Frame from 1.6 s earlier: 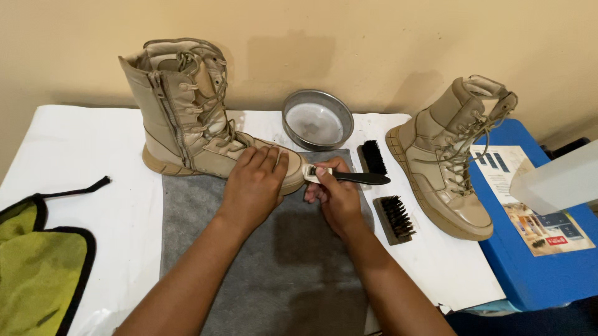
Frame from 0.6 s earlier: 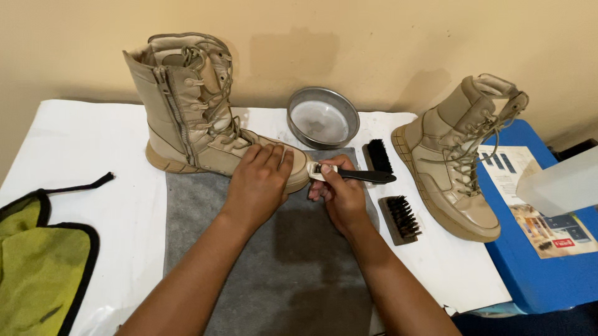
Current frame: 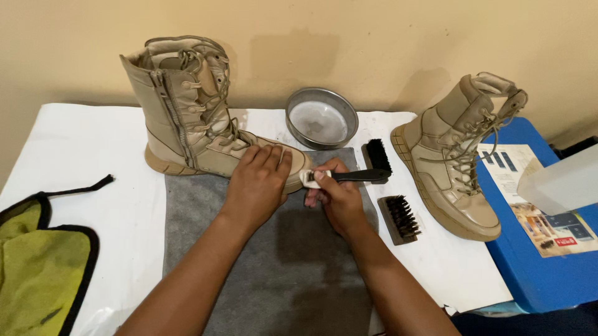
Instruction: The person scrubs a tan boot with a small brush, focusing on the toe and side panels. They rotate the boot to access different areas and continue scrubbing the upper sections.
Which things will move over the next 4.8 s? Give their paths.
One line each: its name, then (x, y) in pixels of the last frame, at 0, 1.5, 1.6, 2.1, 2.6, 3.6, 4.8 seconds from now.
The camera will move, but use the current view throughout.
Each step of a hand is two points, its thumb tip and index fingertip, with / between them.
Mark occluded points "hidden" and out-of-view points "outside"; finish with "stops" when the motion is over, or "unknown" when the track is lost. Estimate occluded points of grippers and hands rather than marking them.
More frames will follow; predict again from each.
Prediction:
small brush with black handle and white head: (344, 176) (347, 187) (333, 192) (353, 177) (349, 184) (351, 177) (350, 179)
right hand: (319, 172)/(319, 168) (315, 181)/(317, 177) (300, 194)/(301, 187) (327, 168)/(328, 165) (319, 177)/(319, 175) (326, 167)/(326, 163) (320, 170)/(322, 167)

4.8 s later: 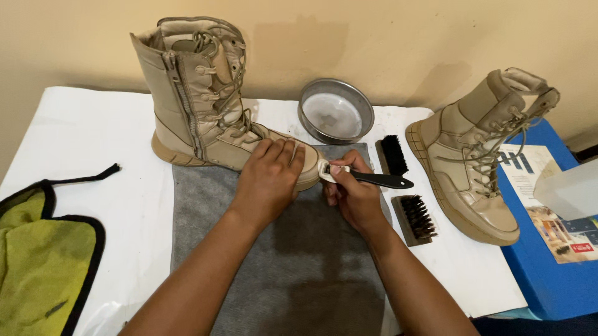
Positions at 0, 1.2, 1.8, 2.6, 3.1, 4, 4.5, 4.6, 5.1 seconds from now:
small brush with black handle and white head: (363, 176) (376, 169) (346, 168) (328, 170) (350, 159) (369, 160) (373, 159) stops
left hand: (291, 177)/(303, 149) (292, 184)/(303, 148) (290, 183)/(303, 148) (290, 178)/(304, 133) (289, 181)/(305, 131) (290, 185)/(306, 140) (306, 191)/(327, 153) (341, 218)/(337, 188) (345, 236)/(323, 236)
right hand: (333, 166)/(334, 162) (356, 159)/(348, 166) (327, 161)/(332, 173) (315, 171)/(310, 159) (332, 159)/(323, 155) (378, 140)/(349, 160) (394, 141)/(357, 148) (398, 144)/(362, 148) (381, 142)/(364, 149)

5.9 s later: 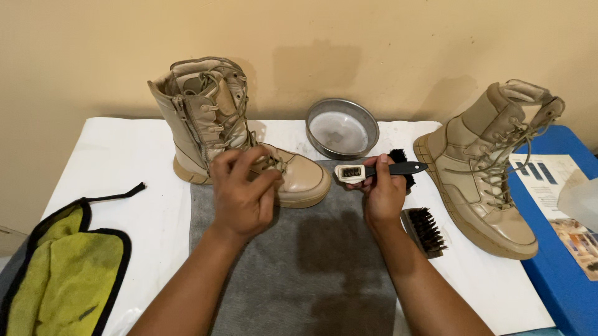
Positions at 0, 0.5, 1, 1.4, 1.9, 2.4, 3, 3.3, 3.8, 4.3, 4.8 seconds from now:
small brush with black handle and white head: (378, 170) (378, 169) (377, 170) (377, 171) (378, 171) (377, 169) (382, 167) (372, 159) (361, 162) (387, 166) (379, 157)
left hand: (269, 178)/(279, 178) (291, 183)/(280, 181) (285, 188)/(292, 169) (291, 178)/(282, 153) (278, 170)/(285, 165) (306, 192)/(314, 165) (317, 196)/(318, 171) (320, 192)/(312, 175) (312, 185)/(315, 175) (313, 192)/(322, 180) (313, 190)/(322, 180)
right hand: (385, 156)/(366, 163) (385, 155)/(365, 162) (383, 154)/(363, 163) (382, 155)/(362, 163) (383, 156)/(363, 164) (382, 157)/(367, 159) (361, 161)/(369, 152) (367, 162)/(367, 150) (358, 168)/(357, 155) (349, 169)/(358, 157) (356, 166)/(356, 161)

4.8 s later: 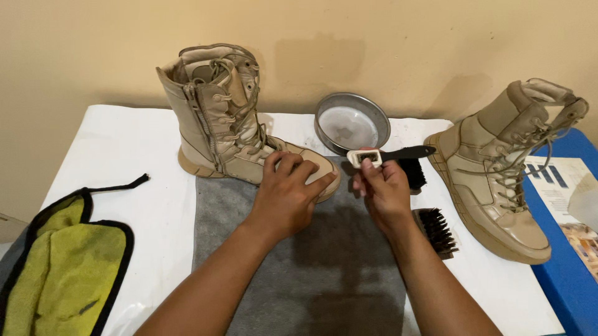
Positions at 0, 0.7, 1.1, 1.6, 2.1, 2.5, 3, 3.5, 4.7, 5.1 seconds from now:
small brush with black handle and white head: (390, 155) (389, 158) (376, 159) (372, 160) (372, 162) (372, 160) (370, 157) (376, 148) (368, 156) (365, 156)
right hand: (365, 163)/(365, 158) (355, 169)/(356, 161) (348, 175)/(349, 172) (338, 188)/(346, 171) (331, 194)/(343, 171) (334, 189)/(344, 171) (336, 187)/(344, 174) (349, 174)/(354, 170) (341, 186)/(350, 165) (335, 188)/(344, 172)

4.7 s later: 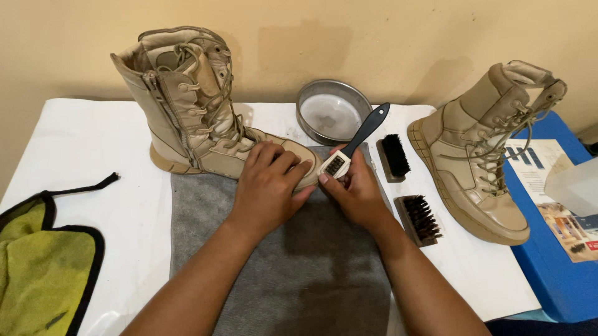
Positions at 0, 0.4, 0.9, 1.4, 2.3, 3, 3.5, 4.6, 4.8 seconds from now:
right hand: (326, 177)/(334, 154) (320, 180)/(328, 162) (321, 175)/(329, 162) (321, 175)/(328, 167) (321, 178)/(329, 169) (328, 172)/(334, 167) (316, 185)/(325, 175) (320, 172)/(327, 167) (325, 164)/(332, 169)

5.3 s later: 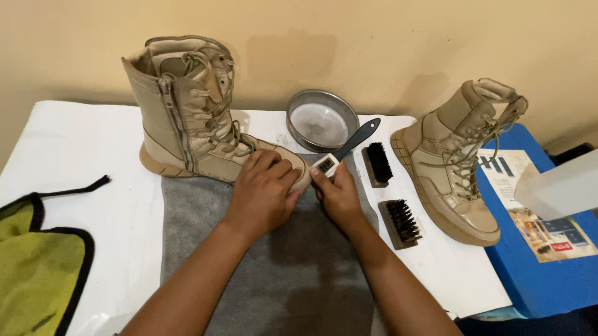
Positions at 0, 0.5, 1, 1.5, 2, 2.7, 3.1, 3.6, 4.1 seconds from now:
right hand: (314, 170)/(320, 173) (315, 172)/(320, 175) (312, 173)/(320, 171) (314, 170)/(321, 169) (317, 168)/(322, 169) (308, 182)/(313, 172) (312, 176)/(320, 173) (312, 173)/(323, 174) (312, 167)/(322, 167)

